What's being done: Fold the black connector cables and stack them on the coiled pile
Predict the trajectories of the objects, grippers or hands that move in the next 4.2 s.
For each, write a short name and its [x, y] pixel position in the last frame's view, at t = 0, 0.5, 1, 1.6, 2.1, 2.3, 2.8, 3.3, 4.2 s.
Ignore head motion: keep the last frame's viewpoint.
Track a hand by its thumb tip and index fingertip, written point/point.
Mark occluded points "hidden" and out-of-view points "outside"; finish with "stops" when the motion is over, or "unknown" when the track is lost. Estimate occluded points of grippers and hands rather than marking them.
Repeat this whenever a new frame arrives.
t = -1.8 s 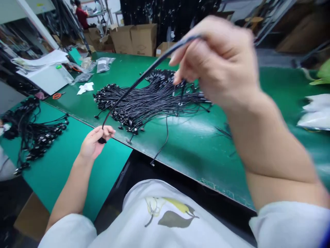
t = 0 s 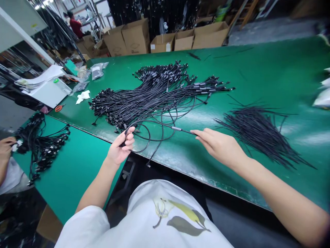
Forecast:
black connector cable: [152, 124] [163, 147] [169, 151] [168, 150] [168, 157] [165, 152] [159, 153] [158, 151] [180, 192]
left hand: [127, 134]/[131, 129] [160, 151]/[162, 150] [161, 147]/[164, 159] [158, 145]/[162, 155] [163, 154]/[159, 166] [158, 147]/[157, 157] [151, 143]/[156, 147] [160, 151]/[160, 153] [109, 128]/[114, 132]
right hand: [198, 138]/[192, 132] [170, 162]/[173, 164] [176, 136]/[174, 145] [181, 139]/[177, 149] [167, 153]/[168, 156] [169, 152]/[171, 144] [163, 158]/[162, 150] [171, 150]/[167, 145] [194, 185]/[171, 188]

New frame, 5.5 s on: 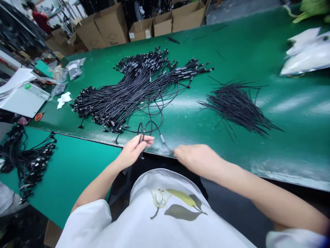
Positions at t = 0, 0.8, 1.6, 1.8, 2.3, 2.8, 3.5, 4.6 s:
black connector cable: [150, 132] [158, 138] [154, 139] [158, 138] [160, 141] [157, 141] [167, 147] [152, 133]
left hand: [146, 144]/[152, 140] [146, 134]/[153, 142] [142, 135]/[150, 140] [152, 144]/[156, 142] [155, 143]/[157, 151] [166, 153]/[168, 149] [171, 158]/[170, 159] [153, 129]/[157, 130]
right hand: [177, 153]/[181, 158] [163, 137]/[163, 137] [161, 137]/[158, 133] [163, 136]/[159, 132] [163, 133]/[160, 134] [160, 132]/[154, 136] [163, 124]/[160, 132] [158, 145]/[154, 133]

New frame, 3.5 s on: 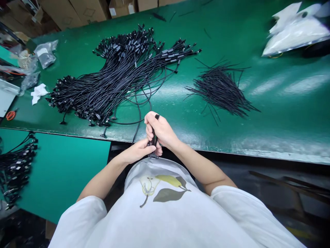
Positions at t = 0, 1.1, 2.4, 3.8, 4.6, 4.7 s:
black connector cable: [154, 136] [139, 123] [164, 147] [177, 117] hidden hidden
left hand: [158, 147]/[158, 148] [140, 119]/[144, 120] [160, 147]/[160, 152] [174, 124]/[177, 121] [166, 135]/[163, 138] [166, 136]/[166, 138]
right hand: [148, 113]/[147, 121] [146, 135]/[141, 123] [166, 148]/[169, 150] [179, 123]/[176, 125] [166, 135]/[166, 134] [167, 135]/[168, 136]

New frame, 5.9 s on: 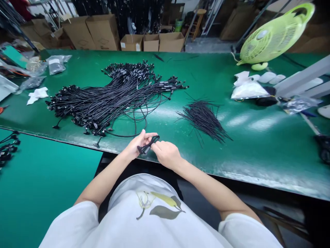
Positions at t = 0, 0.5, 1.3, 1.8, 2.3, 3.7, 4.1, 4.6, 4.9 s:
black connector cable: [148, 145] [163, 141] [170, 143] [221, 143] [284, 144] stops
black connector cable: hidden hidden hidden hidden hidden [111, 129] [112, 96] [98, 73] [85, 78]
thin black twist tie: [149, 145] [162, 145] hidden hidden hidden hidden hidden hidden hidden
left hand: [146, 131]/[157, 138] [160, 150]/[167, 140] [173, 157]/[176, 139] [129, 138]/[128, 131] [114, 107]/[115, 108] [77, 154]/[84, 158] [87, 141]/[94, 143] [93, 127]/[96, 131] unknown
right hand: [155, 146]/[155, 150] [161, 143]/[159, 148] [169, 153]/[164, 144] unknown

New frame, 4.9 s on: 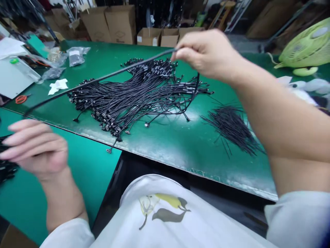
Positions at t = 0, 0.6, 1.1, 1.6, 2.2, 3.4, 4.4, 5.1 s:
black connector cable: [121, 71] [150, 134] [142, 132] [166, 143] [172, 146] [177, 169] [199, 165] [195, 145]
right hand: [180, 48]/[176, 59] [162, 125]/[165, 126] [183, 149]/[183, 152] [173, 135]/[171, 139] [183, 133]/[177, 141] [179, 173]/[180, 171] [209, 157]/[202, 154] [269, 127]/[262, 127]

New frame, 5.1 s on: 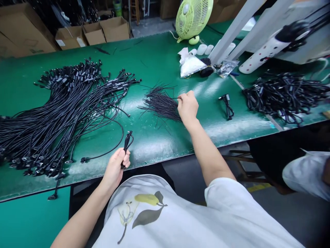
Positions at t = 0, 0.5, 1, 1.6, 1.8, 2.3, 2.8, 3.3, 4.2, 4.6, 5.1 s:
black connector cable: [127, 146] [129, 148] [128, 151] [128, 147] [124, 146] hidden hidden hidden [115, 146] [121, 144] [204, 108]
thin black twist tie: hidden hidden [183, 114] [128, 152] [124, 154] hidden hidden hidden [115, 150] hidden hidden
left hand: [126, 149]/[129, 153] [128, 153]/[131, 156] [126, 155]/[130, 159] [125, 154]/[130, 147] [121, 153]/[124, 144] [121, 168]/[115, 149] [125, 178]/[121, 155] [125, 169]/[129, 161] [112, 160]/[117, 160] [130, 156]/[129, 141] [105, 160]/[103, 150]
right hand: [179, 99]/[177, 99] [185, 107]/[184, 106] [185, 114]/[183, 114] [129, 155]/[128, 157] [128, 157]/[127, 157] [121, 171]/[122, 169] [127, 178]/[128, 177] [126, 162]/[129, 163] [118, 150]/[123, 155] [126, 147]/[125, 147] [207, 112]/[208, 114]

